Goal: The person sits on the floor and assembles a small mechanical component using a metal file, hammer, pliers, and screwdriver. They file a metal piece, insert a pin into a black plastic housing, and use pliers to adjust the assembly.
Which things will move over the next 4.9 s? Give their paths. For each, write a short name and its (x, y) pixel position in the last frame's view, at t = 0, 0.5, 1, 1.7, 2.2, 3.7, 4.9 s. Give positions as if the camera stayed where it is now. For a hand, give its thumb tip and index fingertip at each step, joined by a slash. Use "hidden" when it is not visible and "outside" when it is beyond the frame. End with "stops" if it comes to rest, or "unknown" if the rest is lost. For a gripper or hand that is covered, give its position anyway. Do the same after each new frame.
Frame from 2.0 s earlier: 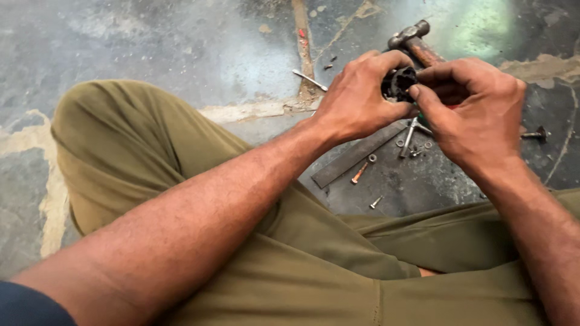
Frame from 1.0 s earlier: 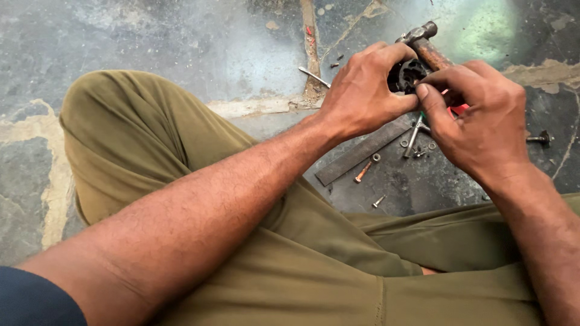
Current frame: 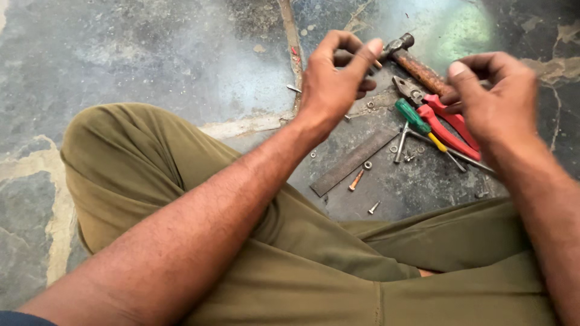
black plastic housing with copper bolt: (355, 63) (350, 67) (362, 73) (384, 92) (387, 93) (386, 84) (387, 82)
small metal nut: (393, 149) hidden hidden (405, 83) (412, 86) (404, 78) (409, 80)
left hand: (377, 42)/(363, 51) (344, 36)/(356, 57) (354, 44)/(376, 63) (379, 60)/(397, 83) (378, 61)/(403, 84) (388, 56)/(386, 73) (385, 54)/(396, 75)
right hand: (451, 68)/(453, 67) (402, 151)/(403, 140) (397, 121)/(403, 114) (418, 90)/(413, 81) (430, 80)/(423, 68) (405, 81)/(411, 76) (413, 79)/(414, 69)

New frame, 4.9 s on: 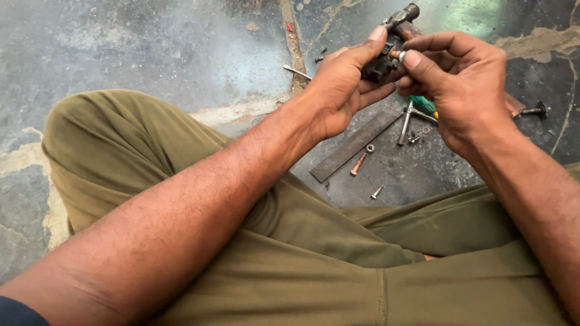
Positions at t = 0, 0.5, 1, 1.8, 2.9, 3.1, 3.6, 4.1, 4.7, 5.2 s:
black plastic housing with copper bolt: (382, 62) (381, 61) (394, 61) (381, 60) (396, 59) stops
small metal nut: (401, 56) (400, 54) (408, 47) (391, 43) (413, 49) (414, 49) (411, 45) (411, 44) (403, 44) (413, 43)
left hand: (378, 31)/(392, 53) (375, 32)/(390, 53) (395, 44)/(387, 49) (382, 46)/(379, 48) (388, 43)/(387, 44) (389, 42)/(386, 43) (390, 41)/(390, 43) (392, 39)/(392, 42) (389, 46)/(389, 48) (386, 40)/(386, 45)
right hand: (408, 56)/(409, 45) (402, 60)/(406, 45) (411, 50)/(416, 40) (401, 51)/(403, 43) (418, 50)/(421, 39) (422, 47)/(420, 40) (415, 50)/(420, 36) (414, 47)/(420, 36) (419, 45)/(426, 56) (426, 42)/(421, 39)

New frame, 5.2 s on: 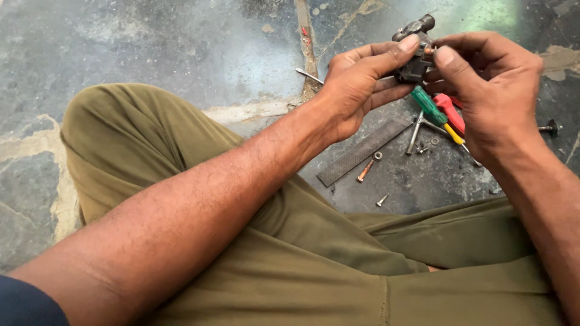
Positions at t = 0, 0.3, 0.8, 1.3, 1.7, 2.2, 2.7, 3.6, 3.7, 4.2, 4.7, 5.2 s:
black plastic housing with copper bolt: (414, 63) (415, 69) (409, 73) (377, 64) (377, 60) (351, 48) (358, 49) (348, 61) (350, 60) (350, 55) (354, 54) (352, 47)
red-handled pliers: (446, 104) (446, 104) (446, 104) (452, 94) (451, 87) (452, 82) (402, 107) (394, 103) (395, 102) (394, 103) (384, 109) (418, 95)
small metal nut: (435, 51) (430, 55) (426, 64) (384, 63) (389, 57) (358, 36) (368, 36) (352, 49) (354, 47) (353, 43) (357, 45) (360, 41)
left hand: (408, 46)/(406, 51) (410, 49)/(408, 55) (404, 41)/(406, 63) (381, 27)/(385, 60) (375, 41)/(382, 53) (348, 15)/(360, 39) (354, 18)/(368, 38) (341, 37)/(353, 49) (341, 36)/(353, 48) (341, 29)/(353, 44) (350, 22)/(356, 40) (345, 16)/(359, 43)
right hand: (448, 50)/(443, 47) (437, 56)/(440, 54) (450, 49)/(443, 66) (442, 108)/(455, 78) (449, 97)/(483, 85) (454, 90)/(437, 97) (402, 126)/(397, 130) (402, 128)/(417, 135) (398, 129)/(412, 135) (397, 124)/(406, 131) (390, 129)/(399, 143) (426, 119)/(434, 103)

